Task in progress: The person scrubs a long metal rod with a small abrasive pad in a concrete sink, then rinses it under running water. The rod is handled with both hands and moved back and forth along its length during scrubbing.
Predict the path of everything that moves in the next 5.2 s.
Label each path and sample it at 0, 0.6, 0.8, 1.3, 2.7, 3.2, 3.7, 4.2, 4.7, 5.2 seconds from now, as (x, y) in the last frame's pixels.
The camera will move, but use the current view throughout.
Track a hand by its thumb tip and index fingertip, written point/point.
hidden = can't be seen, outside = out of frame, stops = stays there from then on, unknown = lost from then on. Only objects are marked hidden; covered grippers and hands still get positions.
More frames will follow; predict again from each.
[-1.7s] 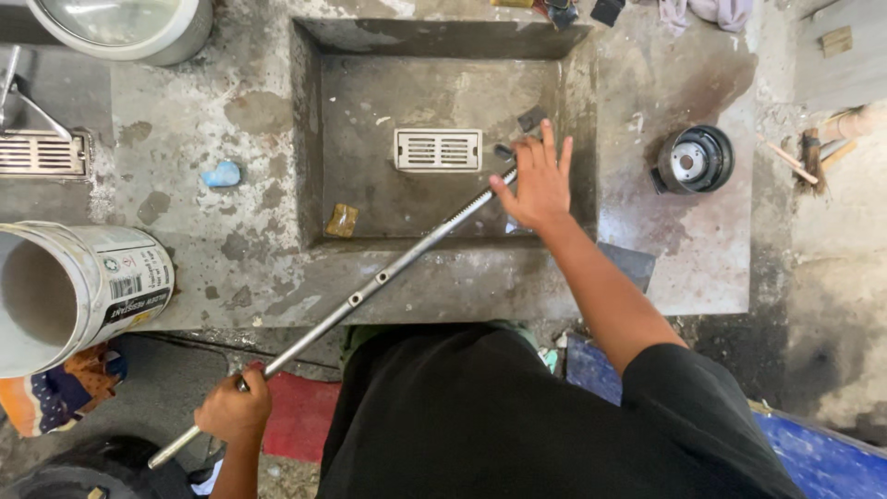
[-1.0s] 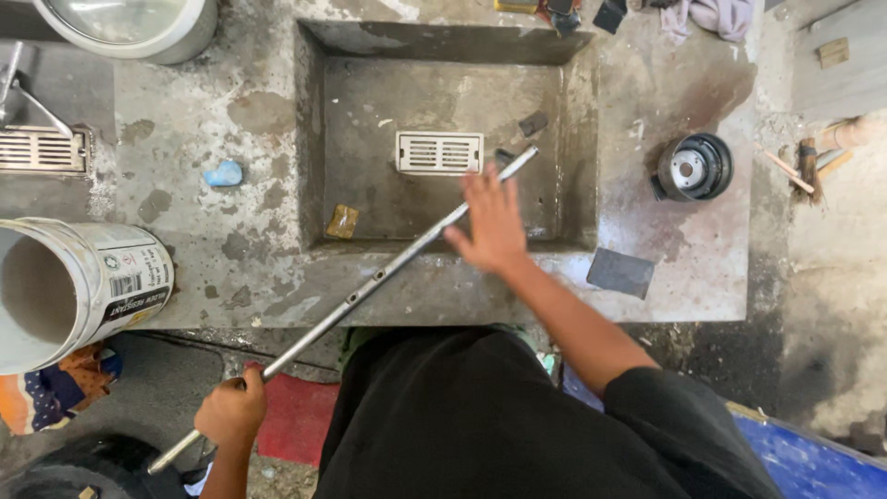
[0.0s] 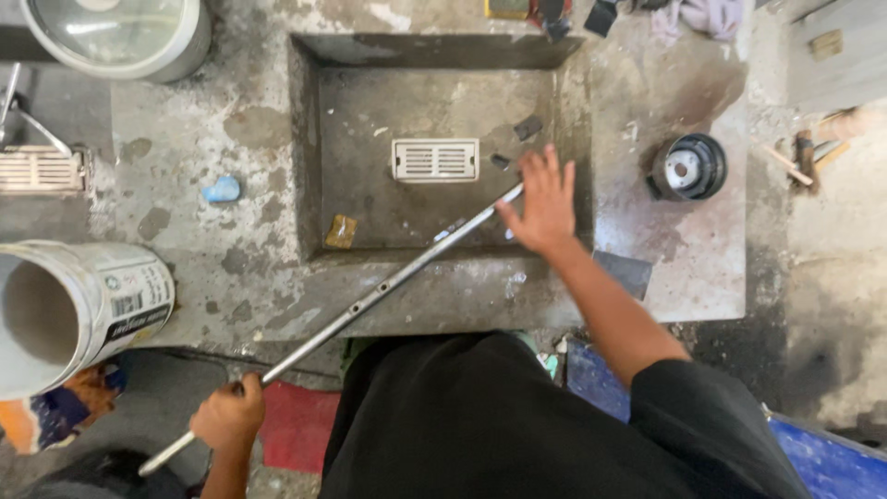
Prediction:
left hand: (248, 370)/(239, 394) (248, 370)/(239, 391) (249, 371)/(242, 393) (253, 373)/(243, 396) (249, 368)/(237, 386) (248, 366)/(238, 387) (246, 364)/(234, 382) (245, 363)/(234, 384) (245, 359)/(235, 383) (244, 358)/(232, 373)
right hand: (493, 207)/(517, 162) (490, 200)/(514, 166) (437, 260)/(458, 211) (448, 248)/(474, 193) (488, 223)/(511, 176) (493, 223)/(516, 179) (493, 227)/(514, 183) (511, 211)/(533, 173) stops

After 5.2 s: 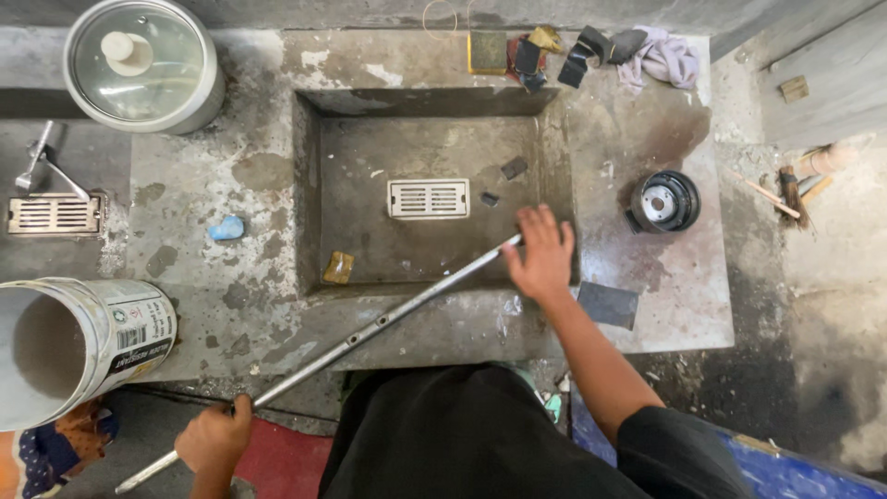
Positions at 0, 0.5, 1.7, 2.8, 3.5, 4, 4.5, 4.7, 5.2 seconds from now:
long metal rod: (340, 349) (335, 350) (356, 332) (344, 354) (343, 346) (339, 350) (336, 353) (335, 353) (340, 347)
small dark abrasive pad: hidden hidden hidden hidden hidden (495, 202) (502, 191) (490, 201) (508, 173)
left hand: (241, 394)/(228, 411) (245, 389)/(227, 414) (260, 383)/(259, 430) (248, 395)/(234, 410) (254, 400)/(252, 413) (262, 401)/(266, 410) (262, 394)/(260, 433) (262, 398)/(265, 427) (264, 402)/(268, 422)
right hand: (498, 250)/(516, 215) (483, 260)/(501, 221) (477, 239)/(500, 200) (485, 252)/(512, 217) (464, 243)/(491, 202) (470, 219)/(509, 183) (471, 207)/(520, 181) (462, 210)/(511, 178) (474, 191)/(523, 164)

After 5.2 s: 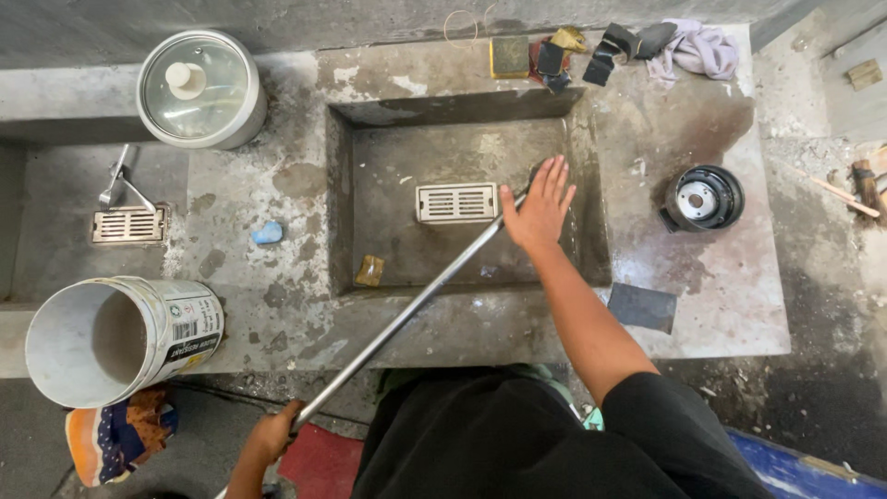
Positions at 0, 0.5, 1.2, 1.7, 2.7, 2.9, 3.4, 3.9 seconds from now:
small dark abrasive pad: (534, 176) (534, 176) (534, 177) hidden hidden hidden (533, 219) (534, 218)
left hand: (303, 401)/(307, 420) (299, 391)/(297, 425) (283, 396)/(280, 419) (280, 391)/(271, 406) (277, 387)/(267, 402) (277, 387)/(267, 402) (277, 386)/(266, 400) (279, 385)/(269, 394)
right hand: (500, 195)/(549, 166) (495, 211)/(543, 177) (499, 210)/(541, 174) (492, 247)/(525, 196) (496, 248)/(530, 196) (501, 243)/(538, 193) (504, 248)/(540, 196) (505, 250)/(538, 195)

